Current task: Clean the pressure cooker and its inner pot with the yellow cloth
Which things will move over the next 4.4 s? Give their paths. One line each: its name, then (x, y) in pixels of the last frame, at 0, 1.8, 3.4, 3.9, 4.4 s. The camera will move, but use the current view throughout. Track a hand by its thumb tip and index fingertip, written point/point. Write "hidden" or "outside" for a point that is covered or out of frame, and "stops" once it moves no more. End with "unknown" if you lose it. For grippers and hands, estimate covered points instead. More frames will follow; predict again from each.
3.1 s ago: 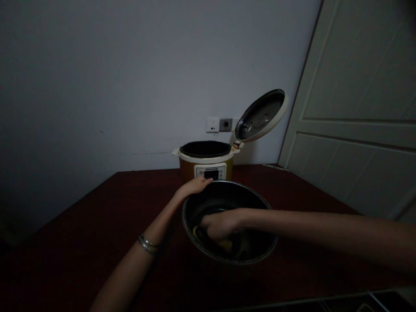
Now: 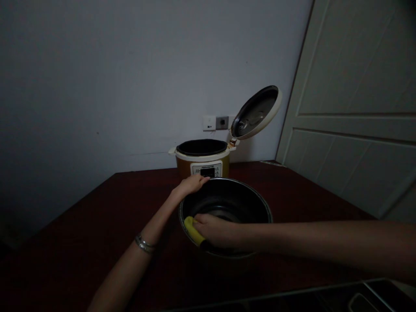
yellow cloth: (194, 231) (197, 234) (203, 231) (239, 239) (201, 231)
right hand: (200, 233)/(190, 240) (202, 239)/(196, 248) (211, 237)/(199, 243) (241, 238)/(246, 236) (199, 225)/(209, 242)

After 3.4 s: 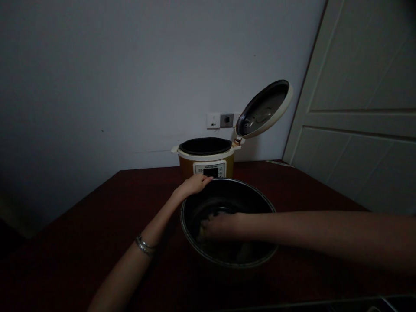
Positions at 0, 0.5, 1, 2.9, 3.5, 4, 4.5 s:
yellow cloth: (205, 232) (242, 242) (201, 233) hidden (222, 221) (226, 216) (204, 214)
left hand: (213, 178)/(209, 188) (213, 179)/(209, 188) (213, 178)/(208, 188) (213, 178)/(209, 187) (211, 171)/(203, 177) (223, 240)/(241, 233) (211, 220)/(201, 218)
right hand: (213, 239)/(200, 244) (244, 241)/(250, 240) (200, 227)/(210, 245) unknown

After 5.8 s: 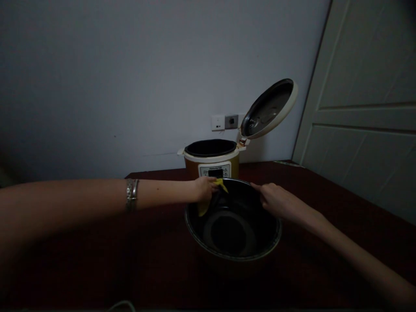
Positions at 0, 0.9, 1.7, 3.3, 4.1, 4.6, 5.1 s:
yellow cloth: (212, 192) (251, 245) (203, 205) (200, 213) (214, 246) (235, 251) (216, 195)
left hand: (207, 200)/(212, 210) (272, 247)/(268, 248) (203, 208)/(208, 215) (202, 224)/(204, 225) (219, 243)/(208, 256) (249, 254)/(255, 261) (208, 204)/(213, 212)

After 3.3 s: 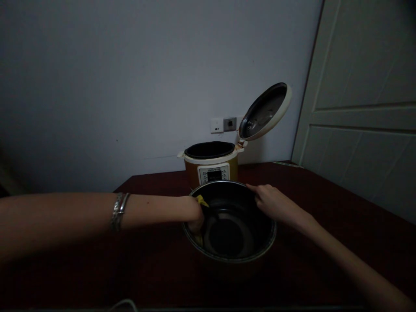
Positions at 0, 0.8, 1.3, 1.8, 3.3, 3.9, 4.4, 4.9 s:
yellow cloth: (200, 214) (213, 244) (234, 250) (216, 196) (216, 194) (203, 238) (242, 246) (211, 202)
left hand: (202, 224)/(204, 225) (217, 241)/(207, 254) (247, 253)/(253, 260) (208, 205)/(213, 213) (205, 207)/(208, 210) (221, 232)/(214, 243) (246, 243)/(245, 271) (208, 208)/(219, 218)

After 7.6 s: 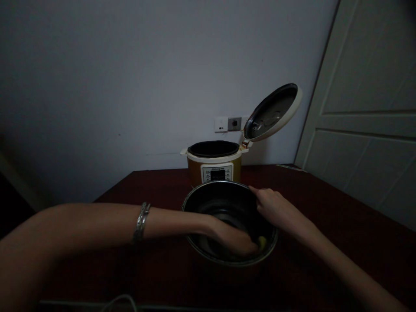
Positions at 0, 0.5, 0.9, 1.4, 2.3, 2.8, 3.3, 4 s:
yellow cloth: (257, 245) (246, 243) (239, 249) (219, 254) (248, 249) (231, 231) (219, 219) (244, 246)
left hand: (249, 254)/(245, 261) (227, 192)/(216, 195) (213, 182)/(204, 187) (211, 182)/(209, 189) (211, 182)/(209, 186) (210, 182)/(209, 187) (211, 183)/(209, 191) (212, 182)/(211, 191)
right hand: (261, 204)/(247, 188) (252, 191)/(247, 181) (222, 256)/(231, 267) (219, 250)/(211, 264) (259, 254)/(264, 252) (208, 255)/(218, 263) (234, 227)/(227, 224) (242, 248)/(240, 248)

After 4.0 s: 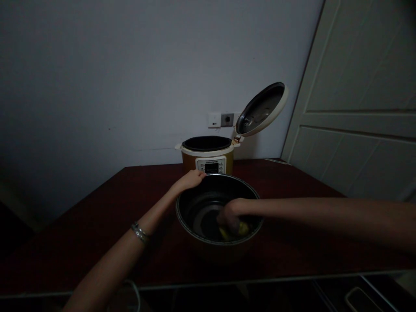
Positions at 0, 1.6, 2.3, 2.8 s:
yellow cloth: (235, 230) (249, 211) (220, 183) (232, 175)
left hand: (206, 174)/(205, 183) (205, 174)/(204, 183) (205, 166)/(198, 176) (226, 185)/(232, 170)
right hand: (234, 232)/(232, 232) (259, 214)/(257, 219) (230, 177)/(220, 176) (243, 171)/(238, 167)

